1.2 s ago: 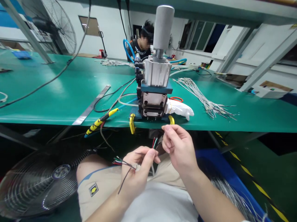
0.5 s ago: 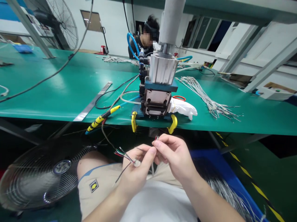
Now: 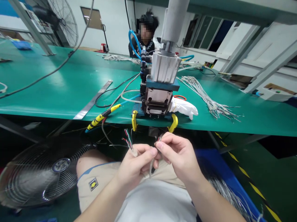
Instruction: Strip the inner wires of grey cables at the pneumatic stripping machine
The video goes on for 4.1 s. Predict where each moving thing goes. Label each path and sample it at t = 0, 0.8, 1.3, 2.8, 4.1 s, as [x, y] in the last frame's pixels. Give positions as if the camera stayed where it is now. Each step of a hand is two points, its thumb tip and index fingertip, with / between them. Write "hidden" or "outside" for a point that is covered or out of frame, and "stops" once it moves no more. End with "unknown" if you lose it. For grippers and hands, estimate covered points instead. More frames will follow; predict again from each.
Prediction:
grey cable with coloured inner wires: [151, 164] [151, 163] [151, 165] [152, 131] [153, 162]
left hand: [158, 149]/[158, 162] [158, 149]/[158, 160] [160, 148]/[159, 163] [154, 106]/[155, 115] [155, 148]/[159, 158]
right hand: [157, 144]/[159, 151] [157, 144]/[159, 151] [157, 138]/[162, 145] [161, 135]/[158, 137] [165, 131]/[163, 127]

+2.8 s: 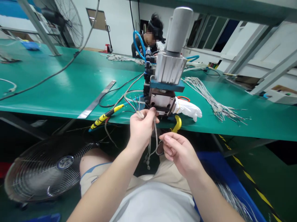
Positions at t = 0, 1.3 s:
grey cable with coloured inner wires: [155, 133] [156, 164]
left hand: [158, 106]/[158, 116] [158, 150]/[162, 160]
right hand: [164, 136]/[161, 138] [169, 133]/[167, 129]

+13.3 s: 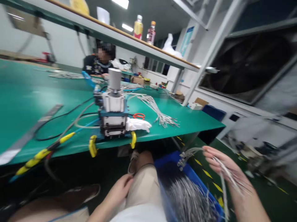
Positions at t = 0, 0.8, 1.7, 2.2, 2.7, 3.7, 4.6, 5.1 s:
bunch of grey cables: [211, 157] [140, 150] [131, 150] [125, 169] [106, 184] [131, 163] [139, 153] [132, 157]
grey cable with coloured inner wires: hidden hidden hidden hidden hidden [95, 165] [120, 152] [112, 161]
left hand: [131, 180]/[133, 180] [135, 158]/[137, 167] [134, 175]/[131, 184] [94, 164]/[101, 144] [108, 133]/[117, 134] [73, 134]/[81, 131] [125, 146]/[128, 152] [128, 155]/[129, 155]
right hand: [204, 151]/[203, 148] [142, 159]/[138, 147] [119, 140]/[122, 155] [101, 172]/[119, 177] [96, 172]/[104, 169] [136, 142]/[130, 152] [141, 135]/[132, 136] [119, 153]/[118, 150]

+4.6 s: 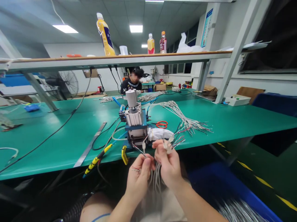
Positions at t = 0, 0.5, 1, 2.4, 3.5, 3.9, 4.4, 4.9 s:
bunch of grey cables: [161, 165] [156, 168] [165, 159] [161, 178] [160, 176] [156, 175] [159, 177] [159, 177]
grey cable with coloured inner wires: [145, 162] [139, 170] [119, 185] [140, 189] [139, 190] [138, 192] [137, 189] [137, 192]
left hand: [149, 156]/[153, 163] [153, 165]/[154, 165] [121, 165]/[126, 158] [139, 178]/[143, 184] [140, 175]/[142, 181] [138, 176]/[141, 182] [139, 177]/[141, 184] [138, 176]/[140, 181]
right hand: [161, 146]/[153, 147] [144, 162]/[143, 160] [175, 138]/[168, 141] [144, 172]/[146, 171] [144, 169]/[146, 173] [141, 171]/[145, 176] [143, 168]/[147, 173] [143, 170]/[145, 174]

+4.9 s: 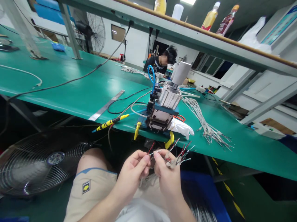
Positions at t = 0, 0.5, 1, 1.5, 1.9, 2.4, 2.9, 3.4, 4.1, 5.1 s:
bunch of grey cables: [170, 166] [171, 164] [169, 160] [172, 165] [172, 165] [171, 165] [172, 165] [178, 169] [176, 161] [173, 174]
grey cable with coloured inner wires: [144, 169] [145, 168] [150, 168] [150, 167] [149, 168] [147, 167] [148, 170] [155, 171] [153, 161] [149, 169]
left hand: [150, 155]/[147, 160] [151, 158]/[149, 161] [153, 159]/[153, 167] [154, 159]/[151, 166] [154, 160]/[150, 165] [149, 159]/[148, 162] [154, 164]/[151, 169] [158, 166]/[152, 169] [159, 156]/[156, 165] [154, 167]/[151, 175]
right hand: [155, 152]/[154, 156] [156, 150]/[155, 155] [155, 148]/[154, 153] [155, 155]/[153, 160] [153, 155]/[154, 162] [153, 156]/[151, 155] [155, 157]/[153, 159] [161, 159]/[162, 163] [157, 154]/[158, 153] [155, 161]/[154, 168]

